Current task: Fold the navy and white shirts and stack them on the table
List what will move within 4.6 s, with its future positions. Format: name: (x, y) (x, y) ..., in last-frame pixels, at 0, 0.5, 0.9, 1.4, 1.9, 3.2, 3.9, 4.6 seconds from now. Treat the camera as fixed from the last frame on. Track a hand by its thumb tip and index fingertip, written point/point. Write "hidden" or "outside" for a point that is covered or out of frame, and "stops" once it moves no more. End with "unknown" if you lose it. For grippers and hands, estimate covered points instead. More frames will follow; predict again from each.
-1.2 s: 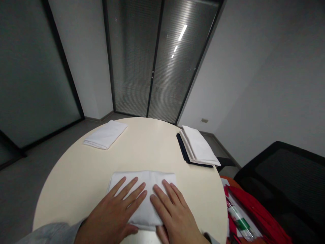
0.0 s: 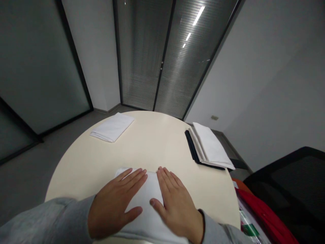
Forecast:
folded white shirt: (147, 203) (147, 203) (147, 203) (149, 212) (219, 143) (216, 141) stops
white button-up shirt: (113, 127) (113, 127) (113, 127) (113, 127) (113, 127) (113, 127) (151, 151) (152, 156)
left hand: (140, 207)/(149, 178) (147, 198)/(153, 172) (123, 169)/(124, 160) (139, 178)/(135, 167) (154, 150)/(152, 150) (141, 145)/(142, 138) (138, 141)/(139, 139) (139, 144)/(138, 134)
right hand: (153, 201)/(156, 173) (155, 212)/(159, 178) (161, 201)/(164, 177) (153, 205)/(152, 185) (224, 134)/(218, 132) (205, 131)/(208, 123) (170, 151)/(172, 142) (164, 153)/(165, 148)

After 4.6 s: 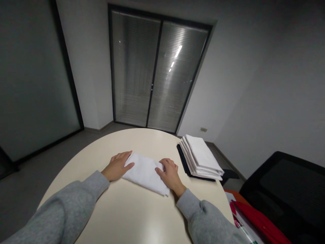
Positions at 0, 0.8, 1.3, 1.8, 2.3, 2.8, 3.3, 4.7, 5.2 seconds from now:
white button-up shirt: (146, 174) (141, 161) (137, 188) (136, 191) (136, 197) (140, 190) (140, 190) (139, 184) (138, 191)
left hand: (133, 163)/(132, 152) (115, 142)/(127, 146) (135, 177)/(138, 164) (136, 164)/(136, 164) (148, 158)/(149, 158) (145, 173)/(148, 166) (145, 172)/(149, 164) (140, 163)/(143, 160) (143, 159)/(146, 155)
right hand: (158, 169)/(158, 164) (159, 167)/(155, 166) (150, 202)/(147, 197) (145, 203)/(141, 190) (149, 207)/(143, 199) (152, 173)/(153, 169) (155, 155)/(159, 145) (143, 193)/(139, 189) unknown

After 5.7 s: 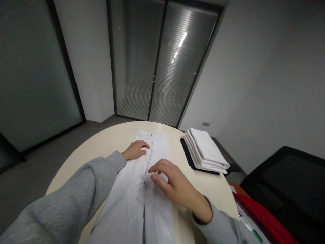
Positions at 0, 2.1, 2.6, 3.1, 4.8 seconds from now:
white button-up shirt: (142, 186) (142, 183) (139, 178) (141, 177) (146, 188)
left hand: (145, 152)/(149, 149) (125, 227)/(132, 198) (124, 222)/(129, 199) (123, 220)/(128, 199) (122, 220)/(127, 194)
right hand: (150, 177)/(146, 174) (170, 189)/(164, 176) (163, 149)/(165, 145) (154, 160)/(154, 150) outside/(134, 241)

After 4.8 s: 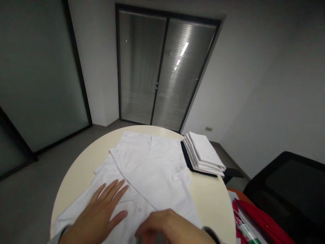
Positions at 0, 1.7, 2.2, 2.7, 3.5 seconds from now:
white button-up shirt: (145, 183) (147, 171) (150, 175) (148, 177) (147, 177)
left hand: (123, 210)/(128, 188) (176, 162)/(173, 163) (154, 134)/(152, 139) (81, 84)/(76, 93) (115, 198)/(117, 185)
right hand: (140, 239)/(133, 223) (167, 213)/(160, 192) (168, 211)/(161, 193) (166, 204)/(163, 196) (170, 207)/(163, 194)

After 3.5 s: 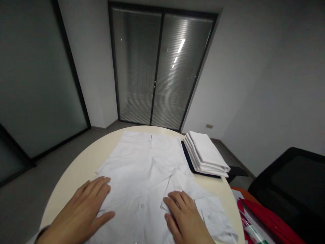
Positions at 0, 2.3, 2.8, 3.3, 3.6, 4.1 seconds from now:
left hand: (110, 209)/(112, 193) (122, 145)/(127, 141) (121, 150)/(124, 146) stops

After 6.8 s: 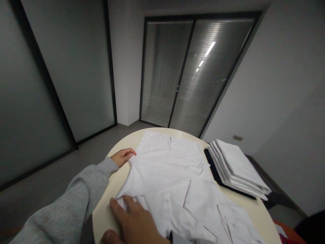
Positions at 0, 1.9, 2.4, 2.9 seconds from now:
left hand: (135, 155)/(135, 156) (137, 158)/(133, 159) (136, 157)/(133, 158) (136, 187)/(142, 169)

